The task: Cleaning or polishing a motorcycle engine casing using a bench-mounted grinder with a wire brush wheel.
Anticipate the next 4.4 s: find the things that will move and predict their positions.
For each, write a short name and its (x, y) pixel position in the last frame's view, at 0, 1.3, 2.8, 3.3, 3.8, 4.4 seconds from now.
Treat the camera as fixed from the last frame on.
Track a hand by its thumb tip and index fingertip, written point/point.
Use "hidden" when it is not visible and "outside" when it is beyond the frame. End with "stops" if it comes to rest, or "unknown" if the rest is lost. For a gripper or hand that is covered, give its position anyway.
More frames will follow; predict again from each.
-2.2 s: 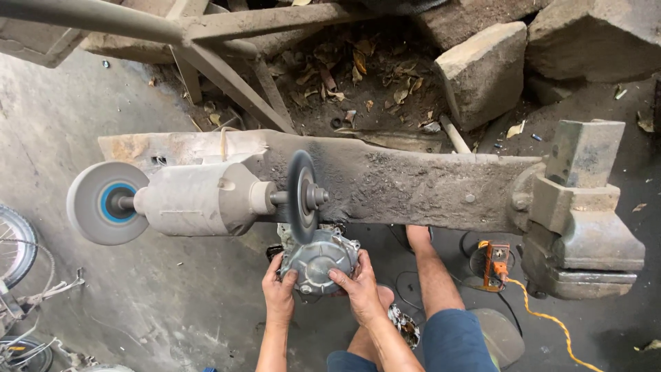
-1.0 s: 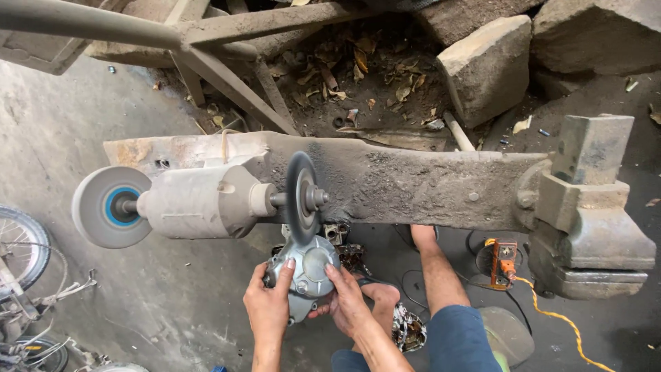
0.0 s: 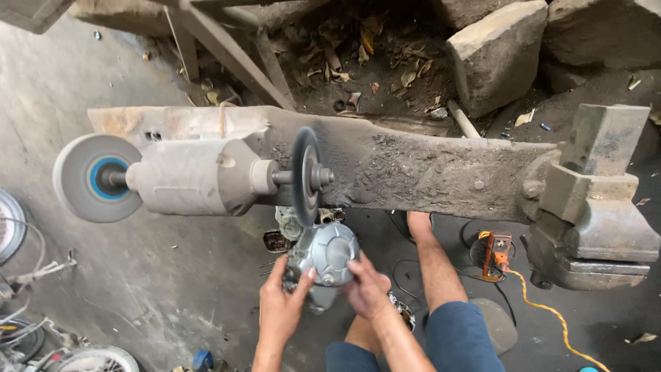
round silver engine side cover with stator: (323, 261) (307, 264) (262, 172) (272, 158) stops
small squarish cylinder head cover: (276, 241) (276, 241) (276, 241) (276, 241) (305, 148) (338, 263)
left hand: (311, 275)/(291, 258) (287, 281)/(289, 271) (292, 182)/(280, 165) (301, 94)/(299, 72) (300, 169)/(301, 158) (301, 258)/(313, 254)
right hand: (350, 267)/(343, 241) (340, 277)/(336, 251) (420, 312)/(417, 309) (423, 322)/(415, 312) (419, 307)/(412, 302) (365, 296)/(371, 238)

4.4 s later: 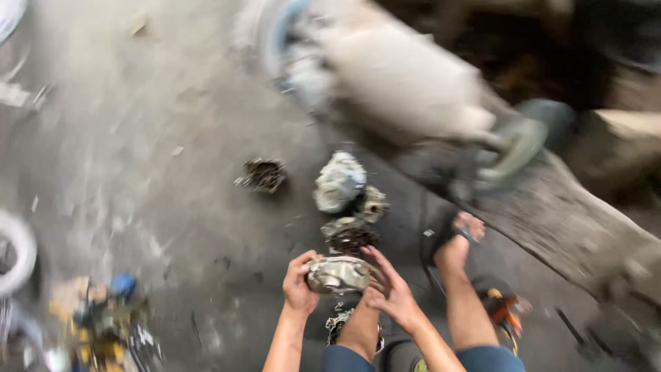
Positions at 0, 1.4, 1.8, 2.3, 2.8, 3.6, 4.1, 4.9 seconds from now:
small squarish cylinder head cover: (338, 275) (333, 234) (337, 228) (328, 224) (322, 220) (316, 220) (305, 219) (302, 216)
left hand: (304, 268)/(316, 264) (290, 230)/(304, 227) (293, 226)/(306, 221) (278, 229)/(293, 227) (289, 217)/(304, 219) (290, 213)/(304, 222) (256, 222)/(273, 219) (252, 233)/(269, 229)
right hand: (364, 306)/(370, 250) (334, 256)/(342, 233) (336, 255)/(343, 232) (326, 240)/(335, 220) (317, 247)/(329, 226) (311, 249)/(322, 227) (304, 258)/(310, 230) (316, 248)/(320, 233)

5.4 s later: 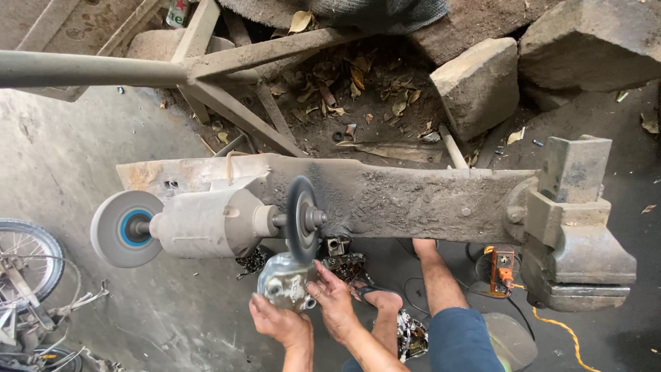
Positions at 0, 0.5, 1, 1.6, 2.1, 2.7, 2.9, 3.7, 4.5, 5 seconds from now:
small squarish cylinder head cover: (287, 282) (301, 283) (300, 293) (288, 286) (295, 279) (308, 285) (311, 284) (298, 284) (305, 281) (292, 281)
left hand: (254, 299)/(268, 291) (269, 294)/(284, 290) (295, 317)/(288, 314) (281, 304)/(276, 302) (283, 285)/(283, 283) (279, 302)/(288, 280) (313, 302)/(303, 281) (291, 294)/(282, 278) (274, 271)/(285, 266) (260, 273)/(271, 267)
right hand: (307, 289)/(312, 262) (319, 290)/(326, 267) (316, 289)/(305, 268) (305, 279)/(298, 260) (313, 281)/(309, 262) (323, 302)/(328, 264) (330, 291)/(333, 261) (311, 292)/(317, 260) (315, 295)/(322, 267) (302, 294)/(309, 266)

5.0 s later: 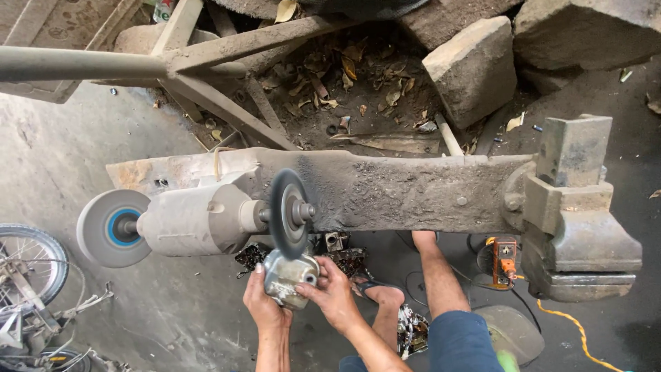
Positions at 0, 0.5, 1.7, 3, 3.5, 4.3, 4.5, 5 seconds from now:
small squarish cylinder head cover: (289, 278) (284, 276) (288, 271) (287, 269) (312, 315) (286, 271) (301, 273) (282, 277)
left hand: (257, 271)/(269, 264) (252, 274)/(265, 262) (261, 265)/(268, 263) (251, 262)/(266, 264) (282, 280)/(308, 280) (247, 267)/(264, 261) (268, 265)/(280, 261) (248, 286)/(258, 272)
right hand: (299, 291)/(306, 263) (295, 294)/(305, 263) (308, 282)/(298, 275) (307, 274)/(290, 274) (324, 292)/(311, 284) (318, 265)/(300, 269) (330, 276)/(312, 277) (316, 269)/(302, 273)

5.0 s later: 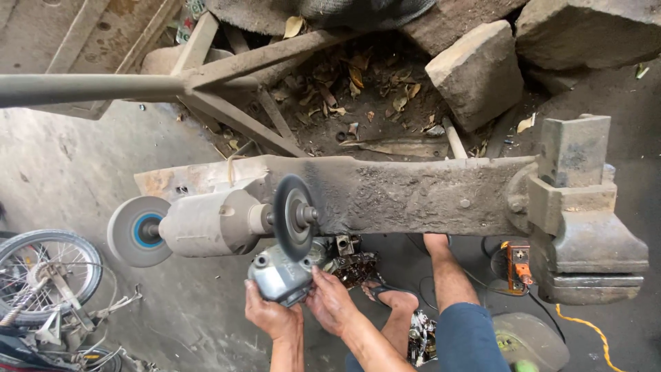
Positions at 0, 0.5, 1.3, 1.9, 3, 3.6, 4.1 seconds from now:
small squarish cylinder head cover: (281, 275) (297, 273) (310, 275) (300, 271) (291, 279) (281, 272) (289, 278)
left hand: (248, 284)/(258, 271) (264, 266)/(278, 260) (281, 262)/(292, 256) (274, 252)/(289, 255) (256, 270)/(277, 258) (248, 275)/(263, 257) (261, 270)/(275, 256)
right hand: (314, 267)/(301, 272) (325, 278)/(308, 274) (349, 276)/(322, 272) (323, 269)/(314, 260) (307, 298)/(305, 268) (304, 283)/(304, 261) (307, 300)/(309, 281)

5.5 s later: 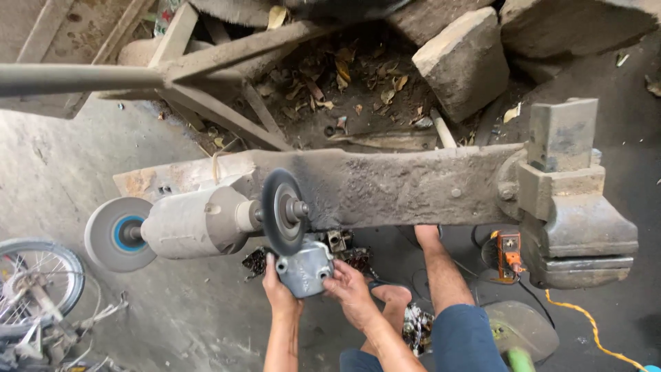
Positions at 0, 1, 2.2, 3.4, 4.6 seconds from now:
small squarish cylinder head cover: (305, 269) (294, 278) (298, 278) (296, 278) (300, 282)
left hand: (268, 259)/(287, 254) (254, 282)/(276, 266) (268, 272)/(284, 277) (264, 275)/(279, 269) (272, 265)/(294, 262)
right hand: (325, 282)/(322, 261) (307, 293)/(309, 264) (303, 297)/(306, 258) (301, 290)/(308, 259) (310, 287)/(307, 263)

